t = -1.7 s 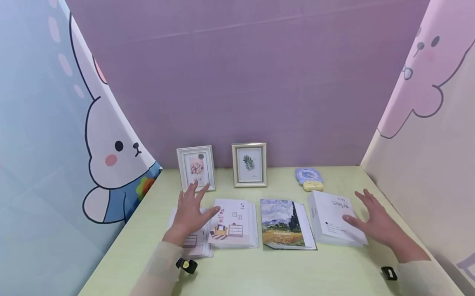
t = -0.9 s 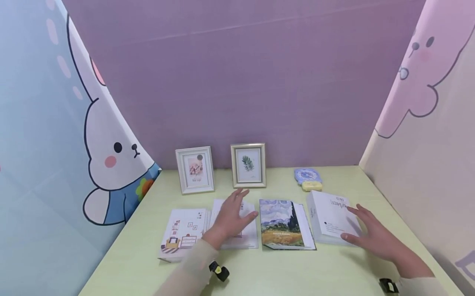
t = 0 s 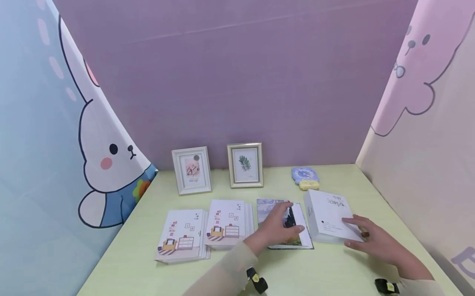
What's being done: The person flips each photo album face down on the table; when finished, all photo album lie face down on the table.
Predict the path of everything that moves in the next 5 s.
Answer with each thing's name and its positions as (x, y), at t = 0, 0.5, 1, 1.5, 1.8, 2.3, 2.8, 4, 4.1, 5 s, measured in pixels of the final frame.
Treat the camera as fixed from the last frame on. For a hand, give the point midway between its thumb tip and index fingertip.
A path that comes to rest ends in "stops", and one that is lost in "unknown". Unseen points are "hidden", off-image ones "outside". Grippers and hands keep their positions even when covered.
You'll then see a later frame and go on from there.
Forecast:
left hand: (297, 214) (313, 227) (320, 232) (318, 224) (317, 223) (319, 219) (326, 231) (330, 240) (330, 240) (332, 246)
right hand: (344, 232) (344, 232) (343, 230) (342, 225) (340, 225) (337, 221) (346, 216) (354, 210) (354, 211) (355, 218)

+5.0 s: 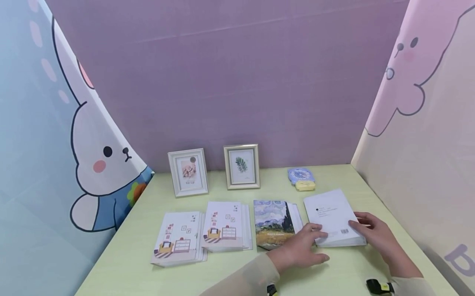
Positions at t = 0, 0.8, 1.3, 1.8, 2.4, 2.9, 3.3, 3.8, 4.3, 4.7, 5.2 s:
left hand: (328, 246) (329, 248) (330, 248) (326, 242) (295, 232) (273, 229) (255, 223) (250, 222) (257, 228) stops
right hand: (351, 217) (351, 219) (350, 220) (354, 216) (350, 214) (334, 207) (309, 207) (282, 220) (278, 230) stops

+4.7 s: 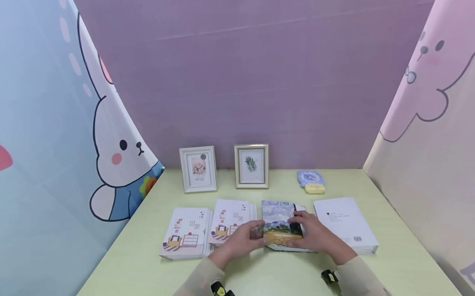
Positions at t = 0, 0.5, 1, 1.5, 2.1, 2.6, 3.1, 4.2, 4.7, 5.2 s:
photo album with landscape painting cover: (286, 225) (285, 225) (285, 225) (284, 223) (282, 223) (279, 222) (277, 222) (277, 221) (280, 221) (282, 221)
left hand: (265, 231) (264, 231) (264, 229) (263, 225) (263, 222) (262, 221) (264, 224) (270, 227) (272, 228) (273, 231)
right hand: (286, 233) (286, 233) (287, 231) (286, 228) (284, 228) (281, 226) (280, 224) (282, 220) (284, 217) (289, 213)

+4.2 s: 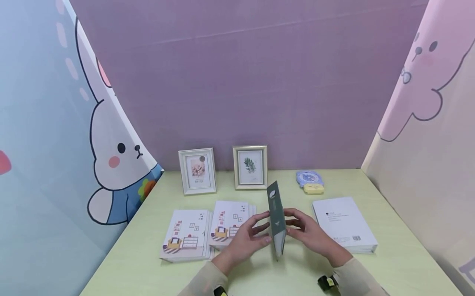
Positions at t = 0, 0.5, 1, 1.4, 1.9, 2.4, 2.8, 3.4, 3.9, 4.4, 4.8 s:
photo album with landscape painting cover: (277, 221) (279, 221) (282, 222) (284, 221) (286, 221) (286, 222) stops
left hand: (269, 227) (271, 228) (273, 231) (275, 232) (278, 230) (277, 230) (278, 231) (277, 233) stops
right hand: (281, 220) (283, 217) (288, 213) (292, 211) (298, 205) (299, 205) (299, 206) (299, 209) (300, 211) (301, 213) (301, 215)

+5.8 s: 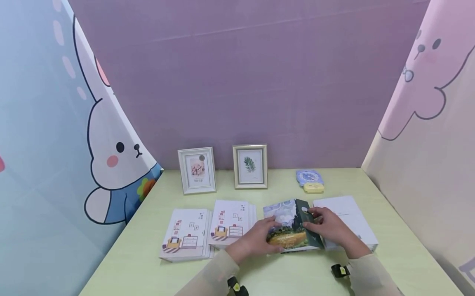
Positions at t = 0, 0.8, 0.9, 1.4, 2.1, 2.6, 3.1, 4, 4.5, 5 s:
right hand: (304, 218) (304, 225) (304, 224) (304, 224) (303, 222) (296, 211) (277, 208) (252, 215) (244, 225) (244, 230)

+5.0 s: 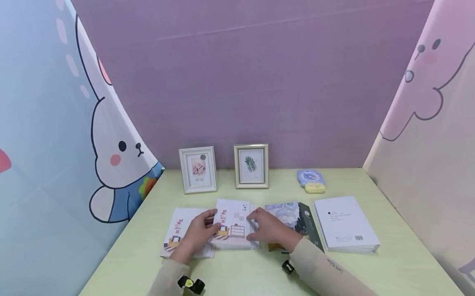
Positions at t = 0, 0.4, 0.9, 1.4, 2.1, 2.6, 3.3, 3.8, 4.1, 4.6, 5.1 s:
left hand: (217, 217) (217, 214) (216, 210) (215, 208) (218, 211) (220, 214) (227, 219) (230, 224) (231, 225) (233, 227) (235, 230)
right hand: (245, 229) (245, 228) (243, 228) (240, 226) (237, 221) (235, 218) (240, 209) (249, 200) (248, 205) (252, 210) (254, 216)

